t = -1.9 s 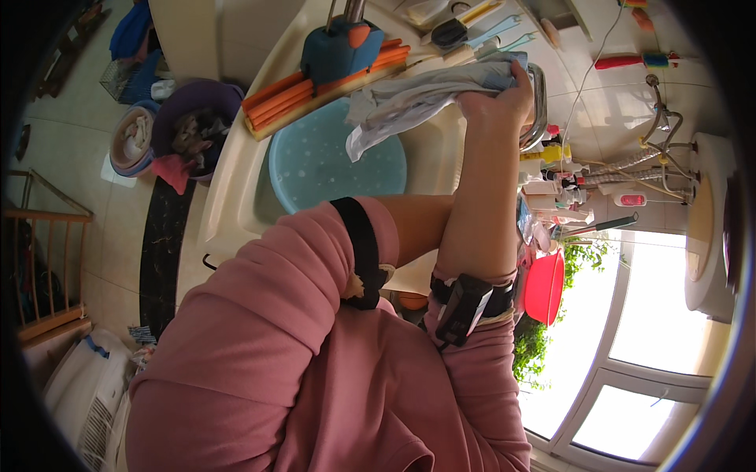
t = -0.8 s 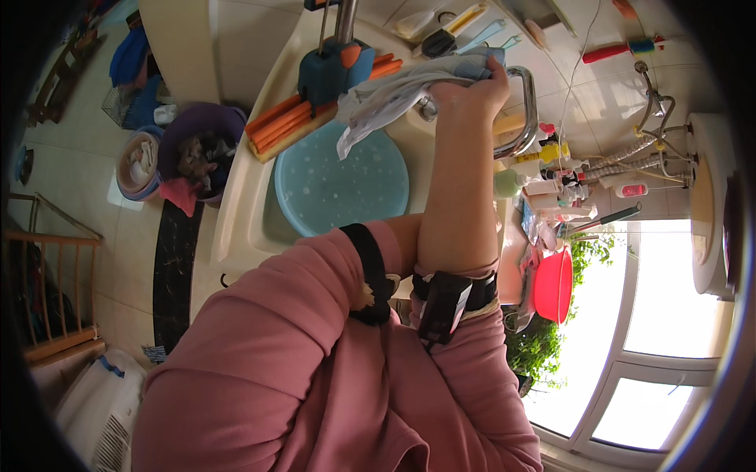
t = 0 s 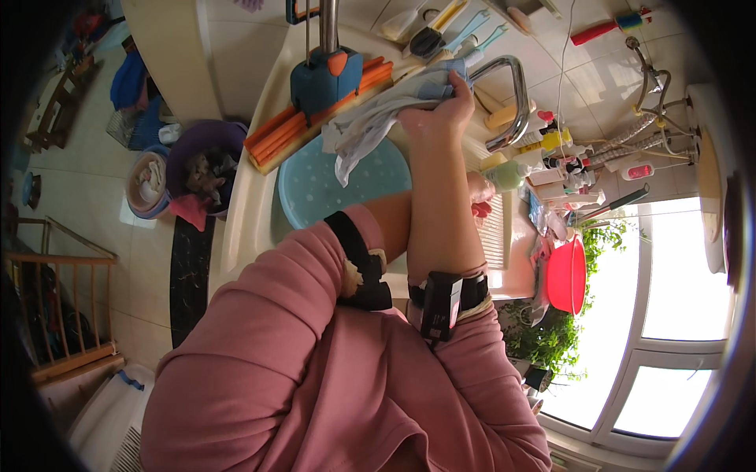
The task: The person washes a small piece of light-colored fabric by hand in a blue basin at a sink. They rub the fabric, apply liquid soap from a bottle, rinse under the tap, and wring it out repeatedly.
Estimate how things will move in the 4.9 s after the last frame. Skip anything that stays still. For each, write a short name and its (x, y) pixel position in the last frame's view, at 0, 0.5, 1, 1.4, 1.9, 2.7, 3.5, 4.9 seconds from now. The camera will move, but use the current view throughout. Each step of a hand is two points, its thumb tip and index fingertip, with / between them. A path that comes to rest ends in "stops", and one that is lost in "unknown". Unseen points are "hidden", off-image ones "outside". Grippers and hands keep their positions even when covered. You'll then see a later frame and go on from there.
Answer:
small light grey-white cloth garment: (384, 114) (423, 102) (439, 121) (434, 163) (393, 187) (412, 187) (400, 158) (422, 179)
left hand: (492, 195)/(489, 201) (430, 195)/(418, 203) (479, 43)/(467, 35) (505, 115)/(484, 103) (471, 99)/(461, 112) (470, 99)/(454, 67) (481, 114)/(478, 89) (484, 102)/(472, 90)
right hand: (451, 74)/(438, 66) (479, 58)/(470, 54) (477, 64)/(461, 65) (505, 87)/(482, 66) (439, 88)/(410, 78) (473, 79)/(448, 65) (481, 96)/(453, 73) (497, 111)/(472, 88)

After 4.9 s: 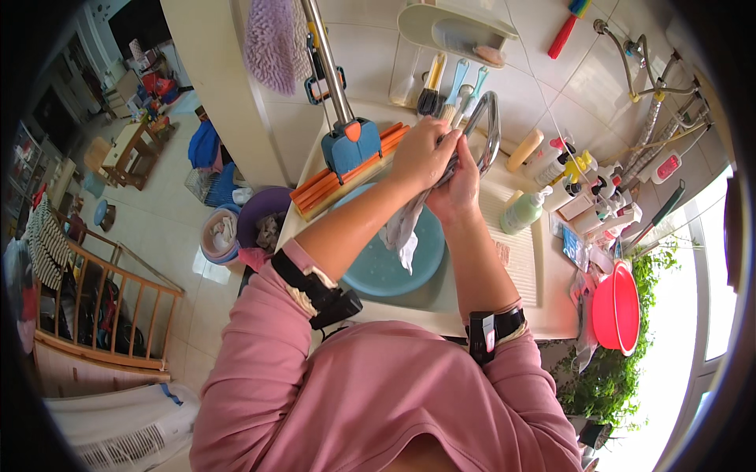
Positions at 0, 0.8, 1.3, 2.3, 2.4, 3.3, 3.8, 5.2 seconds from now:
small light grey-white cloth garment: (413, 210) (407, 224) (403, 202) (397, 198) (406, 225) (401, 203) (402, 176) (408, 222)
left hand: (453, 135)/(447, 129) (463, 147)/(451, 154) (456, 161)/(453, 161) (477, 177)/(461, 171) (462, 154)/(447, 156) (433, 126)/(427, 134) (415, 131)/(411, 129) (440, 149)/(435, 149)
right hand: (464, 139)/(437, 126) (452, 135)/(428, 126) (438, 148)/(422, 145) (452, 140)/(437, 137) (436, 141)/(420, 138) (437, 128)/(418, 134) (437, 157)/(430, 154) (442, 140)/(417, 138)

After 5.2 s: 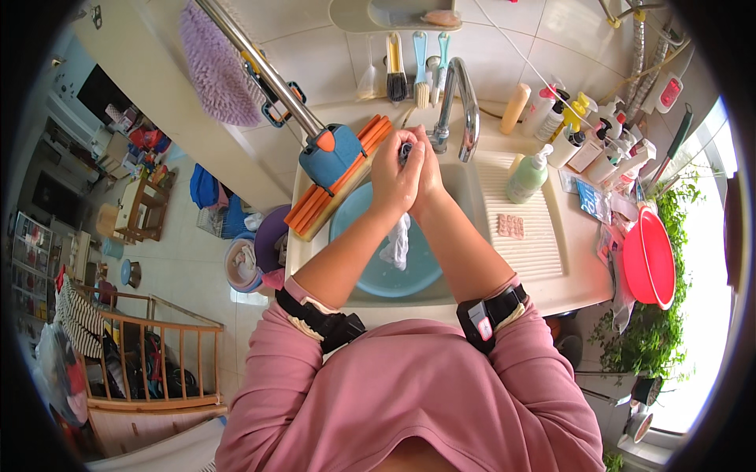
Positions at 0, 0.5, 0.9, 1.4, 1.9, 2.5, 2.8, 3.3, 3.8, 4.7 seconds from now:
small light grey-white cloth garment: (399, 224) (393, 204) (407, 169) (420, 195) (414, 193) (400, 201) (390, 212) (411, 201) (407, 219) (412, 193)
left hand: (412, 140)/(408, 140) (401, 121)/(392, 120) (357, 99)/(370, 121) (398, 221)/(377, 188) (418, 206)/(404, 208) (399, 180)/(390, 189) (388, 164)/(380, 179) (386, 209)/(391, 206) (404, 165)/(403, 183) (409, 201)/(389, 212)
right hand: (414, 127)/(386, 134) (448, 124)/(388, 128) (418, 179)/(366, 189) (385, 179)/(381, 162) (401, 181)/(384, 183) (400, 187)/(389, 187) (402, 186)/(383, 186) (400, 186)/(406, 180) (409, 174)/(393, 178) (416, 172)/(408, 182)

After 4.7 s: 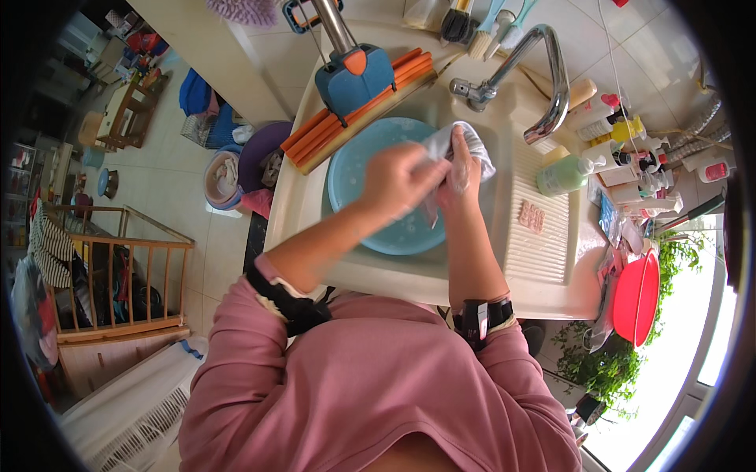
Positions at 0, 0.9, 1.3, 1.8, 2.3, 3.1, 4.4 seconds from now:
small light grey-white cloth garment: (449, 153) (439, 161) (439, 144) (411, 147) (474, 142) (462, 154) (429, 162)
left hand: (448, 164)/(419, 169) (455, 190)/(435, 134) (417, 129)/(417, 122) (488, 116)/(457, 122) (491, 147)/(480, 114) (478, 162)/(465, 152) (473, 201)/(463, 195)
right hand: (457, 129)/(444, 136) (451, 133)/(438, 127) (462, 157)/(462, 134) (455, 135)/(429, 131) (485, 130)/(468, 118) (472, 132)/(461, 136) (466, 144)/(448, 146)

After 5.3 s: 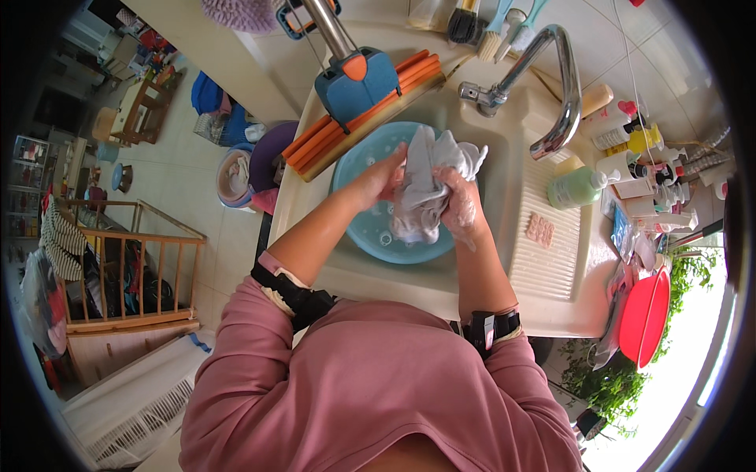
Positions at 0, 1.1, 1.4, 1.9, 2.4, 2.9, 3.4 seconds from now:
small light grey-white cloth garment: (428, 179) (421, 200) (422, 206) (428, 188) (431, 172) (428, 190) (427, 211)
left hand: (414, 158)/(423, 163) (466, 140)/(444, 156) (469, 153)/(448, 167) (438, 133)/(433, 144) (404, 163)/(408, 155) (453, 149)/(442, 153) (464, 168)/(454, 169)
right hand: (437, 168)/(427, 155) (446, 159)/(424, 157) (451, 159)/(433, 157) (463, 143)/(433, 144) (467, 154)/(455, 147) (447, 149)/(431, 148) (446, 162)/(434, 156)

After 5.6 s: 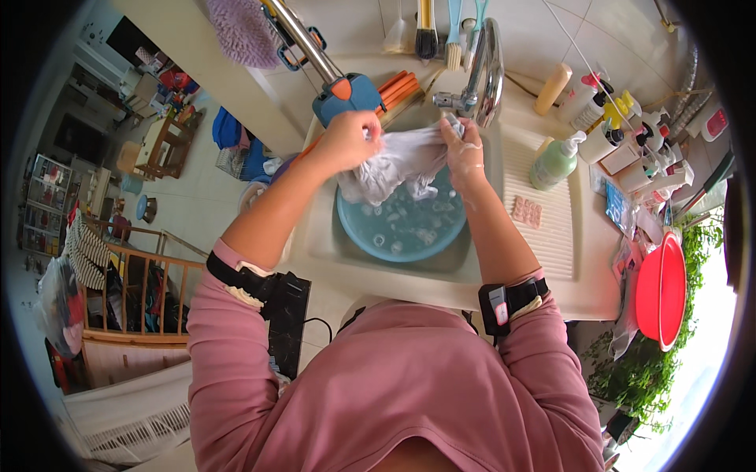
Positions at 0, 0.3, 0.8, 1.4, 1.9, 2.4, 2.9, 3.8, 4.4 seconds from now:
small light grey-white cloth garment: (399, 159) (384, 166) (379, 155) (389, 164) (371, 163) (368, 158) (367, 166) (374, 150) (383, 155)
left hand: (385, 147)/(368, 143) (369, 130)/(377, 122) (384, 122)/(387, 120) (384, 135)/(391, 132) (359, 125)/(379, 125) (355, 130)/(380, 135) (357, 133)/(383, 135) (344, 114)/(358, 110) (350, 110)/(364, 105)
right hand: (441, 119)/(446, 123) (449, 118)/(446, 122) (431, 140)/(432, 127) (465, 193)/(460, 178) (436, 226)/(431, 223) (395, 167)/(397, 167) (390, 159)/(395, 158) (486, 186)/(490, 178) (489, 192)/(470, 179)

